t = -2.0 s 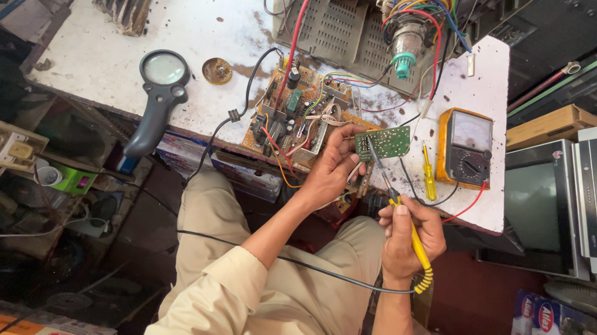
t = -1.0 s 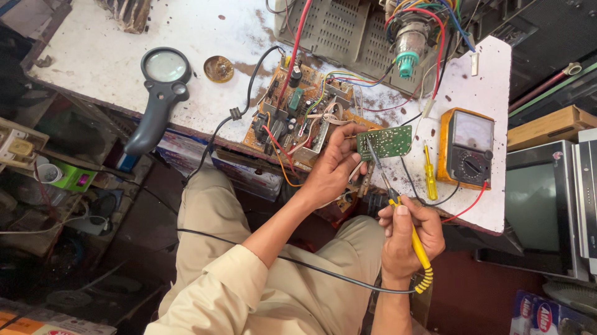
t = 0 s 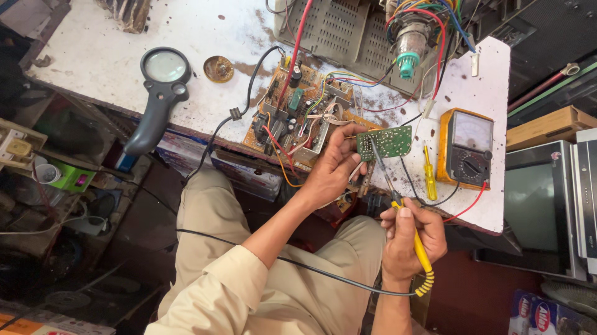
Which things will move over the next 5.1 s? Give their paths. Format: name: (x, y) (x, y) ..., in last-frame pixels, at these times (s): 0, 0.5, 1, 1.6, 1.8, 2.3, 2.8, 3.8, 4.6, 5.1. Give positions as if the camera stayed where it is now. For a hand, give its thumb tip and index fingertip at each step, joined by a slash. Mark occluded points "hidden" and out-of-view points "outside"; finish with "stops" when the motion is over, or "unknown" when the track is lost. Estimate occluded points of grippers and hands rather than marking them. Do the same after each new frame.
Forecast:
yellow soldering iron: (408, 225) (414, 222) (418, 217) (412, 228) (410, 227) (403, 226) stops
right hand: (407, 210)/(406, 204) (416, 208)/(413, 202) (424, 204)/(418, 203) (411, 213)/(409, 207) (408, 211)/(408, 205) (398, 213)/(401, 204) (399, 213)/(402, 205) (396, 212)/(400, 204) (398, 214)/(401, 207) (393, 215)/(400, 205)

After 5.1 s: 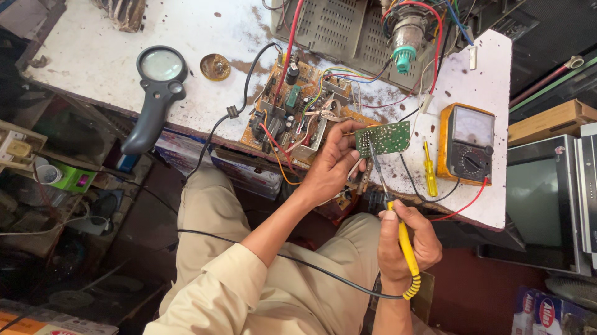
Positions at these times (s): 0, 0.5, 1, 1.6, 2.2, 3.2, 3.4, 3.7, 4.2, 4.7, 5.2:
yellow soldering iron: (400, 225) (399, 225) (406, 227) (403, 227) (415, 231) (410, 230) (410, 229) (417, 233) (413, 231) stops
right hand: (392, 213)/(399, 203) (391, 212)/(398, 202) (401, 213)/(406, 206) (398, 214)/(401, 206) (414, 217)/(413, 209) (409, 212)/(407, 205) (408, 214)/(407, 207) (420, 220)/(416, 214) (408, 219)/(411, 210) (405, 214)/(404, 207) (405, 213)/(405, 206)

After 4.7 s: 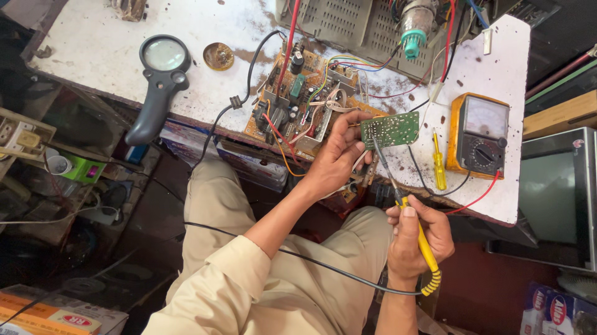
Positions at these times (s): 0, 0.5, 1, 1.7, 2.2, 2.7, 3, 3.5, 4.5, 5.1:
yellow soldering iron: (417, 223) (417, 222) (413, 221) (401, 220) (401, 220) (414, 225) (408, 222) (408, 220) (432, 226) (251, 108)
left hand: (364, 147)/(369, 116) (364, 147)/(369, 117) (365, 148)/(370, 118) (364, 147)/(369, 118) (364, 148)/(369, 118) (364, 147)/(368, 117) (362, 147)/(367, 117) (362, 147)/(367, 117) (364, 142)/(367, 114) (381, 141)/(389, 111)
right hand: (411, 208)/(411, 200) (412, 207)/(412, 200) (408, 206)/(410, 198) (393, 206)/(401, 196) (396, 207)/(402, 198) (410, 212)/(411, 205) (403, 208)/(405, 201) (403, 207)/(404, 200) (448, 227)/(433, 229) (235, 101)/(247, 85)

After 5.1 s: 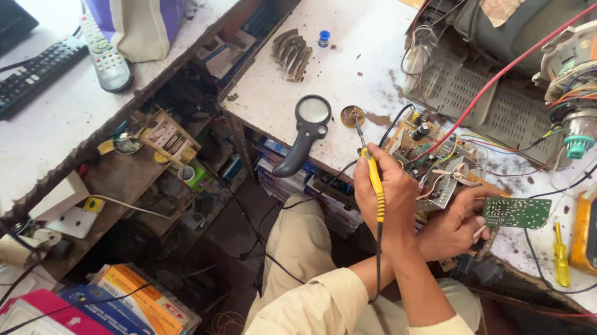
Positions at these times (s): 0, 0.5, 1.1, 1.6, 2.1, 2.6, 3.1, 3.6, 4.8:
yellow soldering iron: (371, 166) (400, 198) (535, 320) (527, 313) (526, 311) (530, 315) (526, 313) (515, 308) (525, 316)
small green circuit board: (517, 212) (515, 212) (503, 209) stops
left hand: (490, 219)/(505, 191) (465, 217)/(481, 192) stops
right hand: (361, 158)/(371, 145) (396, 193)/(397, 173) (537, 309)/(536, 297) (519, 296)/(521, 284) (518, 295)/(521, 283) (522, 300)/(524, 287) (519, 298)/(521, 286) (509, 295)/(518, 284) (519, 300)/(519, 289)

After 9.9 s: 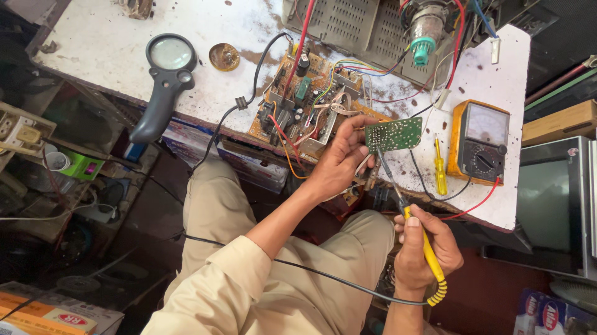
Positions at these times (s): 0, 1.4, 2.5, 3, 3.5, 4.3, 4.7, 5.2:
yellow soldering iron: (419, 231) (437, 235) (448, 181) (444, 235) (250, 71) (250, 56) (250, 54) (462, 217)
small green circuit board: (394, 135) (390, 136) (391, 137) (397, 135) (406, 136) (415, 133) (411, 134) (402, 137)
small yellow screwdriver: (439, 169) (439, 169) (439, 162) (423, 191) (353, 143) (228, 57) (233, 60) (416, 174)
left hand: (367, 152)/(374, 122) (366, 153)/(370, 121) (366, 153)/(372, 121) (373, 153)/(379, 120) (396, 156)/(402, 121) (394, 157)/(403, 125) (389, 155)/(400, 122) (376, 156)/(385, 124)
right hand: (415, 219)/(417, 207) (455, 234)/(436, 231) (432, 178)/(440, 170) (429, 209)/(450, 210) (259, 82)/(236, 67) (259, 61)/(237, 52) (257, 61)/(236, 50) (436, 193)/(464, 202)

